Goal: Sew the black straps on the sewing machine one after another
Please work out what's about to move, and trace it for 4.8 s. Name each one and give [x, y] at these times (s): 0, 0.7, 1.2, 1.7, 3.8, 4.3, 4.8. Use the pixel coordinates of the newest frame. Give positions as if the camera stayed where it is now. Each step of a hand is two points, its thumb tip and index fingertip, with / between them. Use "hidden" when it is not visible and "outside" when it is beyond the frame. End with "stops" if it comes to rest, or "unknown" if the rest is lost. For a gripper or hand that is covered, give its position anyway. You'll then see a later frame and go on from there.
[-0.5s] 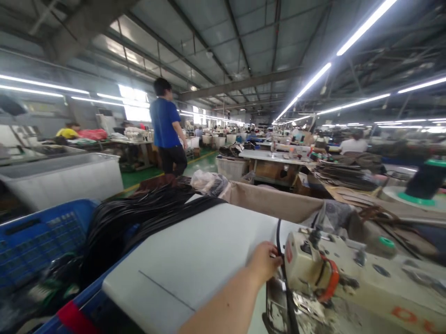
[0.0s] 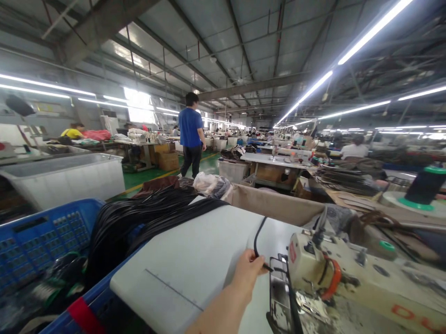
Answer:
black strap: [256, 238] [230, 245] [224, 247] [226, 251] hidden hidden hidden
black strap: [293, 311] [293, 311] [293, 311] [292, 299] hidden [291, 287] [293, 303]
small thread snips: hidden [269, 332] [242, 305] hidden hidden hidden hidden
left hand: [267, 255]/[262, 259] [236, 276]/[233, 279] [225, 291]/[223, 293] [214, 294]/[212, 293] [215, 269]/[225, 268] outside/[294, 314] outside/[298, 318]

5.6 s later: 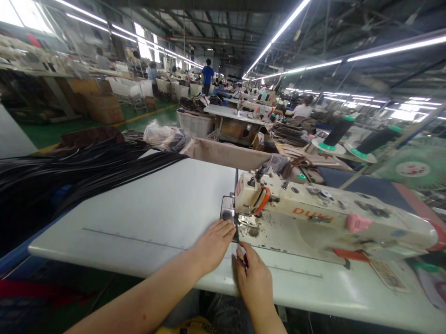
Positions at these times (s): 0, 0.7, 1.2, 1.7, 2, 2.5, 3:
black strap: [236, 197] [236, 189] [236, 185] [232, 184] [213, 186] [208, 192] [213, 199]
left hand: [227, 238]/[237, 229] [232, 233]/[237, 222] [229, 215]/[237, 210] [235, 209]/[239, 204] [228, 214]/[231, 214] [226, 219]/[230, 218] [235, 231]/[236, 230]
right hand: [240, 252]/[239, 242] [240, 254]/[237, 246] [242, 255]/[237, 250] [243, 258]/[238, 257] [242, 258]/[237, 257] [242, 257]/[236, 258] [247, 262]/[241, 259]

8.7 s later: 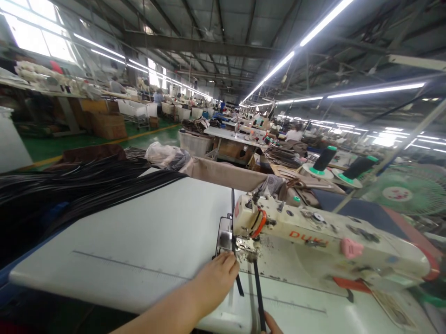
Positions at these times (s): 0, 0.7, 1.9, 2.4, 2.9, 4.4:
black strap: [233, 239] [232, 222] hidden [234, 202] hidden [186, 217]
black strap: hidden [255, 301] [235, 274] [235, 272] [235, 269] [232, 256]
small thread snips: hidden hidden [244, 303] [242, 297] [243, 288] [201, 258]

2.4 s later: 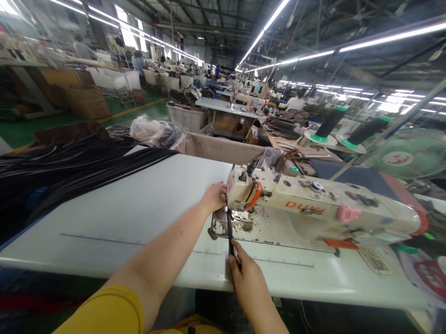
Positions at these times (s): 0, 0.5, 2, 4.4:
black strap: [230, 176] hidden [176, 194] hidden
black strap: [231, 241] [231, 238] [227, 228] [230, 216]
small thread snips: [238, 261] [239, 253] [195, 232] hidden
right hand: [233, 256]/[231, 240] [234, 249]/[232, 235] [195, 223]/[192, 236] [230, 245]/[232, 231]

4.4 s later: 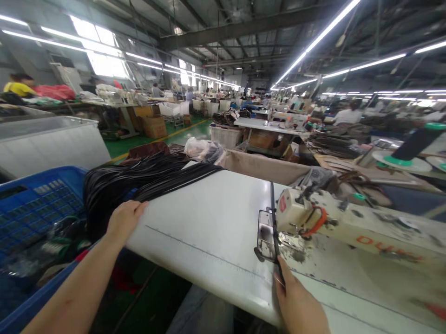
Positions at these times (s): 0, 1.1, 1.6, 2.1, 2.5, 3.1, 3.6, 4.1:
black strap: [276, 239] [278, 264] [275, 246] [274, 230] [273, 211] [274, 208] [273, 205] [251, 201]
right hand: [278, 273]/[278, 257] [284, 275]/[283, 265] [288, 274]/[284, 270] [287, 271]/[284, 272] [288, 273]/[283, 273] [290, 275]/[283, 275] [290, 278]/[283, 277] [290, 281]/[282, 278]

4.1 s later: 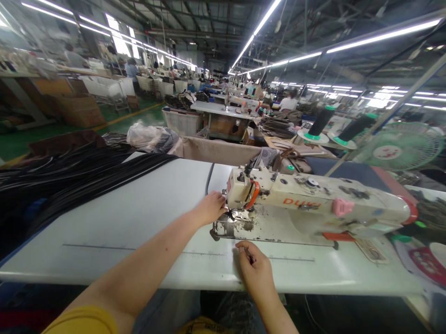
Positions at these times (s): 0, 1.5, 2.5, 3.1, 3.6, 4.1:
black strap: [208, 186] [209, 201] [195, 220] [187, 203] [223, 258] hidden
small thread snips: [249, 255] [249, 257] outside outside outside outside
left hand: [227, 208]/[226, 205] [227, 229]/[230, 226] [232, 250]/[234, 241] [232, 244]/[230, 235] [227, 245]/[229, 236] unknown
right hand: [240, 249]/[235, 248] [242, 250]/[235, 247] outside outside outside outside

